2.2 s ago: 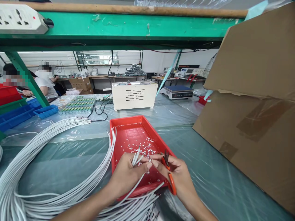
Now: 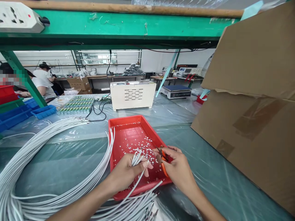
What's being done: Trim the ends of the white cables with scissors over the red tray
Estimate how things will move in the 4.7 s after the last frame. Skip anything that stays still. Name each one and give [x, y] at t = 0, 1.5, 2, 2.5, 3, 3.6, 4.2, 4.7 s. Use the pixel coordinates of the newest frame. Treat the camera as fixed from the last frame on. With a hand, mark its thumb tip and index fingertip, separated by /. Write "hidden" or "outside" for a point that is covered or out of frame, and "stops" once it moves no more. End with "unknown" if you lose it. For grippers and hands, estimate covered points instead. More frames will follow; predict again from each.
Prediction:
orange-handled scissors: [163, 160] [167, 164] [164, 171] [165, 170] [162, 169] [163, 170] [163, 169] [171, 170]
left hand: [151, 162]/[153, 177] [149, 164]/[152, 153] [152, 174]/[153, 162] [151, 171]/[148, 161] [151, 171]/[147, 160] [151, 173]/[147, 160] [151, 173]/[148, 161] [153, 176]/[151, 158]
right hand: [158, 155]/[159, 162] [151, 161]/[153, 165] [148, 167]/[148, 167] [154, 162]/[162, 171] [158, 164]/[166, 172] [160, 165]/[168, 174] [161, 162]/[167, 172] [154, 162]/[159, 172]

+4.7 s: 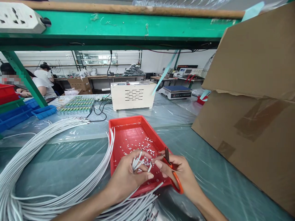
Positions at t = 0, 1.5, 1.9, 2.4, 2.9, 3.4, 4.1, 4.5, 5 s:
orange-handled scissors: [172, 171] [168, 171] [166, 170] [161, 174] [161, 175] [161, 177] [158, 179] [158, 181] [166, 181]
bunch of white cables: [136, 167] [135, 172] [135, 177] [127, 165] [129, 167] [128, 166] [129, 172] [126, 166] [127, 167]
left hand: [154, 177]/[152, 159] [148, 170]/[143, 172] [156, 183]/[155, 184] [142, 161]/[148, 169] [146, 164]/[156, 176] [147, 167]/[148, 177] [140, 167]/[143, 173] [142, 166]/[143, 172] [143, 167]/[140, 174]
right hand: [155, 163]/[159, 173] [152, 166]/[152, 168] [153, 162]/[154, 166] [151, 168]/[169, 177] [150, 169]/[169, 179] [150, 171]/[169, 180] [149, 170]/[165, 183] [147, 174]/[163, 183] [150, 169]/[151, 172]

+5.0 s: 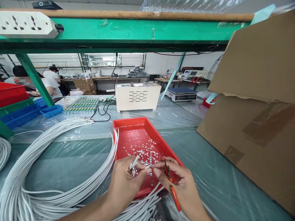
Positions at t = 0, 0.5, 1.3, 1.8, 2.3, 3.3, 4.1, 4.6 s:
orange-handled scissors: [171, 183] [168, 182] [169, 174] [163, 163] [165, 177] [164, 176] stops
bunch of white cables: [132, 167] [138, 175] [137, 169] [138, 167] [139, 166] [133, 166] stops
left hand: [147, 168]/[145, 175] [144, 171]/[147, 174] [151, 167]/[154, 179] [151, 163]/[157, 177] [150, 167]/[144, 167] [152, 170]/[151, 168] [149, 164]/[155, 167] [150, 166]/[154, 174]
right hand: [155, 170]/[155, 173] [150, 171]/[151, 170] [152, 168]/[157, 172] [161, 160]/[162, 167] [153, 171]/[156, 177] [151, 165]/[151, 166] [153, 169]/[171, 176] [152, 170]/[172, 176]

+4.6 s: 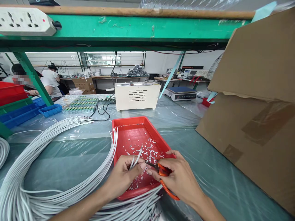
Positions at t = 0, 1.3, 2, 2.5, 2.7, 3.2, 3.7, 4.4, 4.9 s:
orange-handled scissors: [162, 174] [168, 173] [165, 184] [171, 173] [169, 171] [169, 173] [168, 175] [164, 163] hidden
bunch of white cables: [133, 166] [135, 164] [136, 170] [138, 175] [138, 172] [140, 172] [134, 168] [140, 173] [140, 174]
left hand: [149, 165]/[153, 173] [148, 162]/[152, 175] [148, 173]/[153, 178] [152, 176]/[157, 185] [152, 172]/[154, 186] [149, 171]/[151, 182] [151, 170]/[151, 175] [155, 176]/[155, 178] [150, 163]/[152, 168]
right hand: [151, 169]/[171, 176] [158, 165]/[157, 166] [165, 179]/[161, 186] [157, 173]/[160, 178] [155, 169]/[158, 176] [154, 168]/[159, 177] [153, 173]/[151, 169] [160, 158]/[163, 166] unknown

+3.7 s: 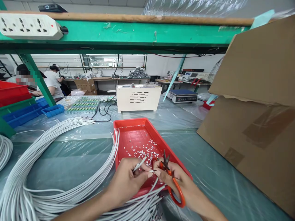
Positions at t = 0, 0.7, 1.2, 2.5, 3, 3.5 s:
orange-handled scissors: [170, 176] [165, 164] hidden [166, 175] [167, 177] [166, 179]
bunch of white cables: [136, 169] [142, 174] [142, 174] [137, 173] [137, 175] [135, 176]
left hand: [152, 171]/[153, 176] [157, 177]/[157, 179] [152, 164]/[154, 169] [154, 164]/[160, 173] [153, 166]/[157, 175] [150, 169]/[152, 174]
right hand: [155, 173]/[153, 170] [161, 160]/[164, 167] unknown

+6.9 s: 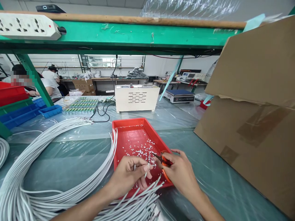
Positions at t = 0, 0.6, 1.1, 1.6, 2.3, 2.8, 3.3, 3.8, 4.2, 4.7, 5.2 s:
orange-handled scissors: [163, 163] [169, 176] [172, 174] [169, 169] [169, 172] [163, 172] [164, 172] [164, 172] [169, 175] [169, 178] [167, 172]
left hand: [152, 165]/[152, 176] [152, 171]/[150, 175] [154, 169]/[156, 175] [155, 172]/[155, 176] [152, 169]/[151, 162] [151, 169]/[151, 162] [153, 172]/[153, 162] [152, 171]/[152, 162] [155, 172]/[150, 159] [155, 176]/[149, 181] [155, 178]/[151, 180]
right hand: [161, 161]/[165, 168] [153, 168]/[152, 170] [154, 167]/[155, 170] [154, 163]/[157, 171] [157, 163]/[160, 169] [159, 167]/[168, 177] [160, 167]/[168, 177] [162, 166]/[168, 176] [157, 167]/[162, 176] [151, 170]/[153, 176] [151, 167]/[161, 180]

